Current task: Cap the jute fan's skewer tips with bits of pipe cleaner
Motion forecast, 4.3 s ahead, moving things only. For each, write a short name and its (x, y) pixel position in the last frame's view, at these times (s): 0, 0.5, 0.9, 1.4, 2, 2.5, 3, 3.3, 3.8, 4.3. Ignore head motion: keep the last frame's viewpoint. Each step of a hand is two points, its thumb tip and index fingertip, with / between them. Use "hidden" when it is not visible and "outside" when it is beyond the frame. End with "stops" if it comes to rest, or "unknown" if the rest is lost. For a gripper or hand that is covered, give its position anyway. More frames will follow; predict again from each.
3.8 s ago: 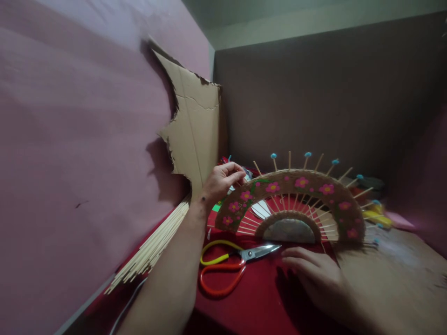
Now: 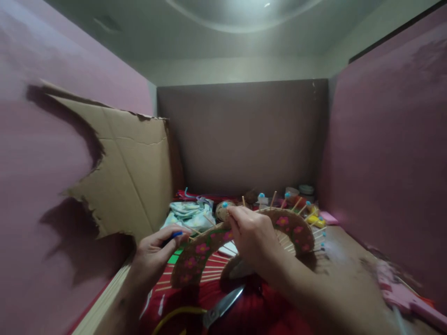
jute fan with pink flowers and skewer spokes: (237, 248) (242, 252) (237, 253) (235, 256) (234, 256) (244, 239) (248, 235) (250, 235) (252, 238) (255, 237)
dark blue pipe cleaner: (177, 234) (179, 228) (177, 229) (182, 233) (166, 237) hidden hidden hidden hidden hidden
left hand: (187, 235)/(189, 237) (177, 229)/(187, 227) (177, 229)/(183, 234) (179, 233)/(184, 234) (171, 233)/(172, 240) (170, 234)/(171, 243) (175, 251)/(173, 257) (179, 250)/(177, 255) (183, 250)/(184, 255) (185, 245)/(185, 250)
right hand: (233, 216)/(227, 218) (234, 217)/(228, 216) (231, 218)/(228, 214) (231, 220)/(228, 213) (228, 216)/(227, 213) (229, 201)/(228, 202) (227, 204)/(226, 209) (228, 208)/(227, 212) (221, 210)/(221, 212) (188, 262)/(183, 260)

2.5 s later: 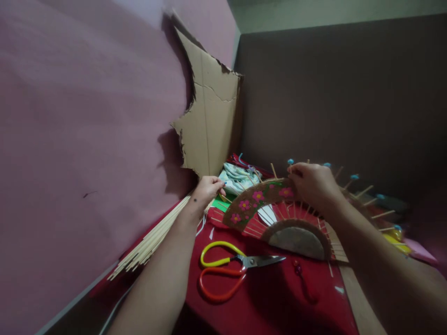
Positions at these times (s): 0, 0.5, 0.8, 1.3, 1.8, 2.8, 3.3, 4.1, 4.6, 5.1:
jute fan with pink flowers and skewer spokes: (297, 216) (294, 215) (295, 217) (301, 219) (309, 219) (321, 218) (322, 216) (319, 216) stops
dark blue pipe cleaner: hidden hidden hidden hidden hidden (230, 208) (224, 221) (225, 218) (236, 200) (238, 199)
left hand: (226, 183)/(225, 191) (223, 199)/(221, 202) (226, 200)/(225, 203) (230, 201)/(230, 205) (234, 198)/(234, 201) (244, 199)/(241, 196) (245, 198)/(240, 195) (242, 202)/(240, 200) (235, 206)/(235, 210) (236, 199)/(237, 203)
right hand: (292, 174)/(288, 176) (279, 179)/(276, 183) (278, 183)/(275, 187) (274, 182)/(271, 183) (236, 211)/(230, 208) (246, 197)/(245, 194) (245, 197)/(241, 196) (244, 200)/(238, 202) (244, 199)/(239, 199) (244, 202)/(238, 204)

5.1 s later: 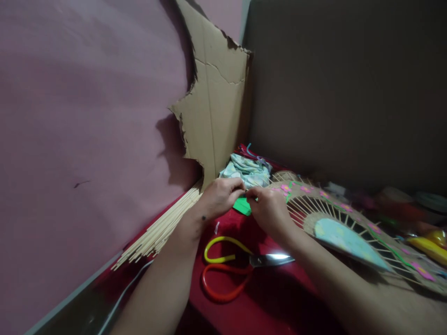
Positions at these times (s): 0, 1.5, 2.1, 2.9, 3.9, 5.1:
jute fan with pink flowers and skewer spokes: (339, 217) (341, 218) (342, 217) (340, 218) (342, 219) (355, 220)
scissors with red and yellow handles: (250, 262) (250, 262) (250, 262) (250, 262) (250, 262) (209, 213)
dark blue pipe cleaner: (245, 193) (245, 195) (246, 196) (245, 196) (228, 201) hidden
left hand: (243, 192)/(244, 197) (245, 195)/(243, 198) (243, 205)/(242, 207) (242, 205)/(241, 208) (242, 241)/(242, 242) (207, 225)/(207, 223)
right hand: (251, 196)/(245, 197) (251, 197)/(246, 198) (253, 194)/(247, 196) (251, 195)/(245, 196) (254, 194)/(245, 190) (260, 194)/(250, 189)

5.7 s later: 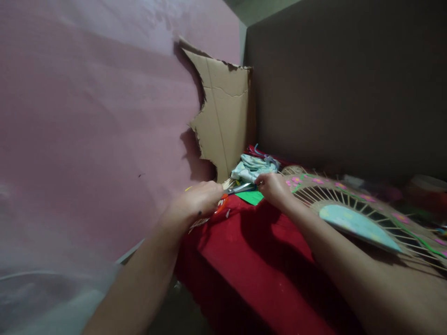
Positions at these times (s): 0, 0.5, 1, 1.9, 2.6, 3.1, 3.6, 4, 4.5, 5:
jute fan with pink flowers and skewer spokes: (351, 203) (349, 201) (349, 201) (348, 202) (350, 204) (347, 202) (343, 201) (343, 203) (342, 206) (334, 206)
scissors with red and yellow handles: (225, 194) (233, 192) (239, 193) hidden (239, 216) (244, 216) stops
left hand: (215, 201)/(218, 203) (224, 202)/(226, 202) (235, 201)/(235, 200) unknown
right hand: (263, 186)/(254, 184) (263, 185)/(255, 184) (262, 186)/(255, 184) (262, 188)/(255, 188) (264, 185)/(257, 183) (263, 187)/(256, 185) (259, 189)/(255, 190) (257, 193)/(256, 196) (254, 202)/(254, 204) (267, 183)/(265, 187)

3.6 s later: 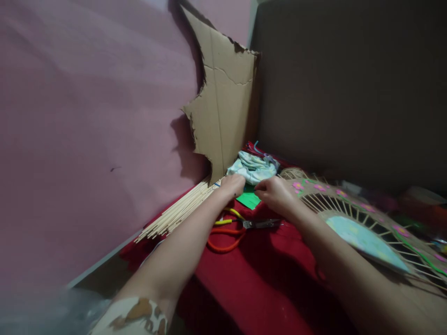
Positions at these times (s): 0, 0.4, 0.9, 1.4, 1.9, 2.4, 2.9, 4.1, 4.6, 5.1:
jute fan with pink flowers and skewer spokes: (355, 213) (353, 215) (352, 218) (345, 219) (352, 217) (349, 217) stops
left hand: (239, 190)/(242, 187) (243, 179)/(247, 178) (251, 178)/(254, 179) (245, 191)/(250, 192) (251, 193)/(254, 195) (255, 195)/(257, 197) (256, 195)/(258, 197) (253, 197)/(251, 200) (251, 197)/(252, 201) (255, 191)/(256, 195)
right hand: (259, 192)/(254, 192) (256, 197)/(254, 200) (252, 206)/(251, 208) (268, 186)/(265, 190) (270, 188)/(265, 191) (266, 192)/(261, 192) (262, 192)/(259, 194) stops

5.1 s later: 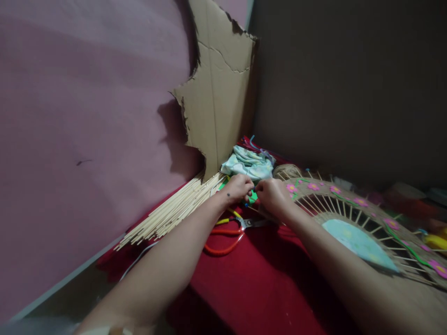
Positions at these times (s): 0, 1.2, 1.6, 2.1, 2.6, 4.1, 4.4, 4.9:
jute fan with pink flowers and skewer spokes: (348, 215) (348, 216) (349, 217) (346, 217) (348, 218) (351, 217) (357, 218) (362, 218)
scissors with red and yellow handles: (242, 224) (242, 224) (242, 224) (242, 224) (242, 224) (240, 225) (218, 221) (233, 195)
dark blue pipe cleaner: hidden (254, 187) (253, 188) (251, 191) (250, 192) (244, 190) stops
left hand: (252, 187)/(253, 192) (249, 191)/(252, 192) (255, 187)/(252, 190) (254, 191)/(251, 192) (254, 191)/(252, 194) (223, 229)/(227, 226) (204, 224)/(204, 228) (220, 199)/(219, 197)

